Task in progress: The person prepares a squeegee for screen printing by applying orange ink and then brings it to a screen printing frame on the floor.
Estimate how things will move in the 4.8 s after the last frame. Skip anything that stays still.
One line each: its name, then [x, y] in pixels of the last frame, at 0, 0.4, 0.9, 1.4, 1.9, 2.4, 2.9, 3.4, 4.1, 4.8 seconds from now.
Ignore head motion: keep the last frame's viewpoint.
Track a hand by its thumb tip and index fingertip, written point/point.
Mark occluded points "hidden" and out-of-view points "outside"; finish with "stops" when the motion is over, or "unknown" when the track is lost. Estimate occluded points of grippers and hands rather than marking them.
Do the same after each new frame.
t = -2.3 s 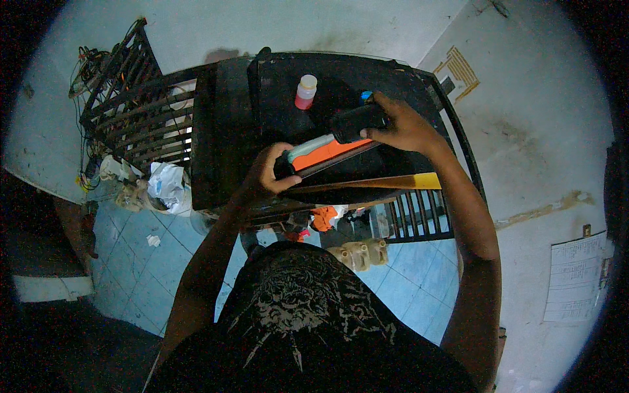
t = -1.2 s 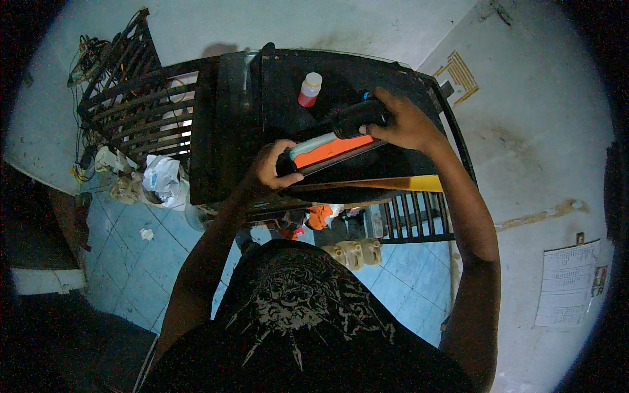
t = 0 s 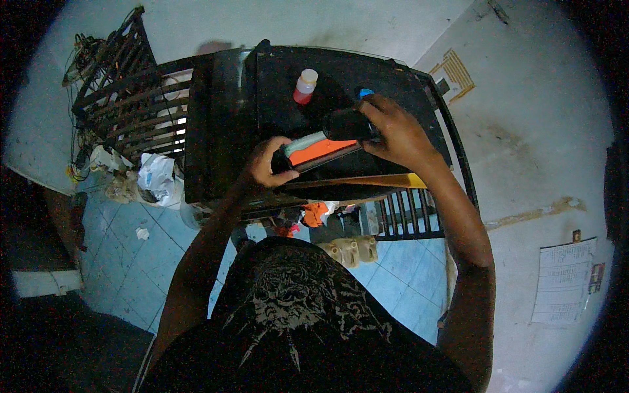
scoop coater trough with orange ink: [336, 146] [335, 145] [336, 144] [337, 143] [334, 143] [342, 142] [340, 138] [349, 138] [358, 137] [347, 141]
black ink bottle: [350, 125] [345, 125] [359, 127] [361, 122] [365, 128] [370, 126] [436, 143] [438, 135] [432, 129] [438, 125]
left hand: [294, 174]/[288, 143] [296, 174]/[289, 142] [296, 174]/[291, 142] [296, 174]/[290, 143] [297, 175]/[291, 144] [298, 177]/[291, 145] [276, 177]/[275, 150] [282, 178]/[276, 142] [286, 182]/[283, 142] [295, 184]/[290, 142]
right hand: [368, 141]/[361, 105] [367, 141]/[353, 108] [370, 138]/[375, 103] [365, 115]/[376, 100] [374, 108]/[374, 126] [387, 118]/[367, 129] [441, 158]/[421, 148] [424, 136]/[436, 132] [418, 137]/[432, 128] [359, 123]/[358, 119]

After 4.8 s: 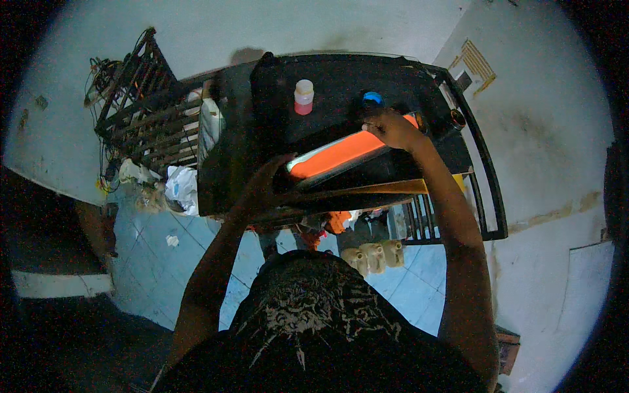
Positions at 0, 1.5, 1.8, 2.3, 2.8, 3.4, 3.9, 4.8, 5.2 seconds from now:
scoop coater trough with orange ink: [352, 149] [303, 244] [254, 311] [214, 360] outside outside outside outside outside
left hand: [299, 196]/[292, 155] [237, 287]/[223, 246] [198, 350]/[180, 322] outside [377, 392]/[377, 390] outside outside outside outside
right hand: [365, 128]/[365, 124] [323, 221]/[317, 205] [291, 273]/[277, 263] [208, 359]/[204, 346] outside outside outside outside outside

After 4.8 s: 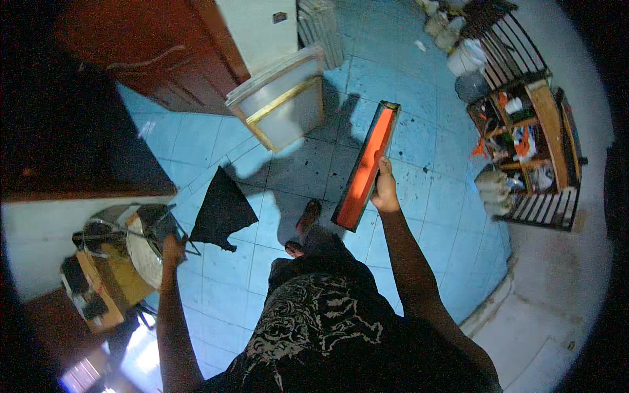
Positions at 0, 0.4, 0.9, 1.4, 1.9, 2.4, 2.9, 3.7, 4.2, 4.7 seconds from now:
scoop coater trough with orange ink: [368, 165] [350, 165] [345, 172] [343, 182] [341, 174] [335, 175] [328, 170] [334, 167] [366, 156] [361, 147]
small yellow-framed printing screen: [290, 116] [290, 116] [290, 116] [302, 116] [317, 133] [322, 137] [323, 139] [318, 131] [296, 124] [233, 152]
left hand: [186, 239]/[176, 230] [223, 154]/[219, 138] [259, 128]/[261, 111] [275, 127]/[270, 114] [295, 128]/[288, 123] [298, 126]/[295, 124] [301, 129]/[299, 127] [299, 122]/[297, 119] [262, 127]/[264, 115] [187, 169]/[187, 155]
right hand: [381, 157]/[375, 153] [364, 161]/[360, 157] [356, 173]/[352, 170] [350, 184]/[346, 180] [349, 176]/[346, 172] [341, 176]/[341, 174] [336, 170]/[334, 168] [340, 167]/[339, 165] [373, 155]/[370, 154] [369, 146]/[366, 143]

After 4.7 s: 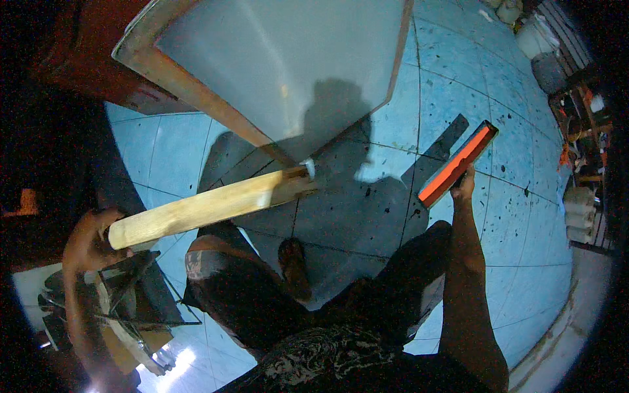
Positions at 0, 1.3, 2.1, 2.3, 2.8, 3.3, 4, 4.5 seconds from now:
scoop coater trough with orange ink: [458, 164] [469, 164] [460, 180] [458, 186] [463, 190] [466, 191] [457, 197] [427, 204]
small yellow-framed printing screen: [216, 208] [129, 259] [153, 262] stops
large wooden-framed printing screen: [280, 69] [280, 69] [280, 69] [280, 69] [299, 41] [314, 45] [360, 83] [360, 105]
left hand: [130, 253]/[128, 224] [108, 284]/[106, 290] [102, 116]/[70, 91] [163, 54]/[143, 8] [185, 26]/outside [211, 14]/outside [277, 20]/[273, 20] [296, 35]/[283, 40]
right hand: [472, 164]/[465, 158] [477, 165]/[477, 158] [474, 185]/[464, 177] [472, 189]/[465, 180] [477, 196]/[470, 187] [477, 196]/[470, 185] [472, 199]/[466, 192] [441, 204]/[438, 200]

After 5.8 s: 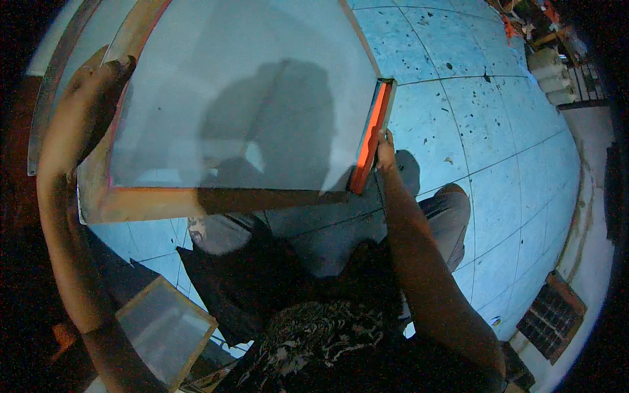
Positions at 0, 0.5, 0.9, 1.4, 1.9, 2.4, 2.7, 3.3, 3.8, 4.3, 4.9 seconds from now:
scoop coater trough with orange ink: [371, 137] [372, 137] [373, 137] [372, 136] [373, 135] [372, 135] [375, 135] [381, 142] [396, 145] stops
large wooden-framed printing screen: [241, 100] [240, 101] [240, 100] [240, 99] [239, 100] [235, 104] [239, 101] [252, 98] [270, 100] stops
left hand: [123, 59]/[120, 54] [126, 56]/[121, 56] [126, 64]/[122, 60] [124, 63]/[120, 58] [125, 65]/[120, 59] [126, 64]/[125, 62] [127, 48]/[127, 62] [150, 34]/[151, 49] [150, 51]/[155, 59] [162, 54]/[165, 56] [164, 52]/[170, 57]
right hand: [380, 129]/[379, 127] [378, 130]/[379, 128] [381, 131]/[378, 128] [380, 130]/[379, 127] [379, 128]/[379, 126] [375, 127]/[379, 126] [379, 129]/[382, 128] [390, 136]/[388, 135] [408, 139]/[404, 136] [406, 142]/[401, 140] [404, 142]/[405, 140]

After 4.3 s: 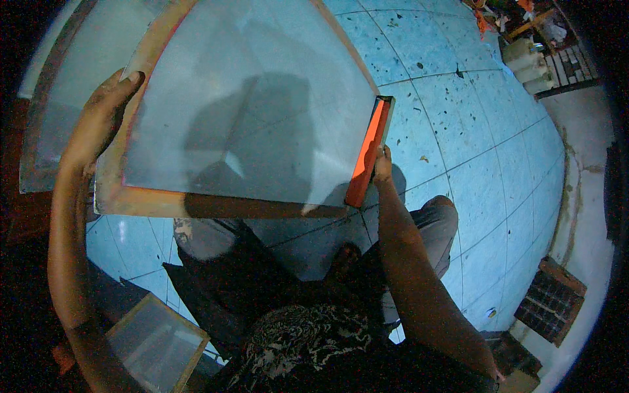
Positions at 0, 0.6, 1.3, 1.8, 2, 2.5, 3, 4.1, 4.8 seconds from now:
large wooden-framed printing screen: [246, 108] [242, 111] [236, 114] [232, 116] [230, 119] [232, 118] [233, 120] [230, 118] [234, 114]

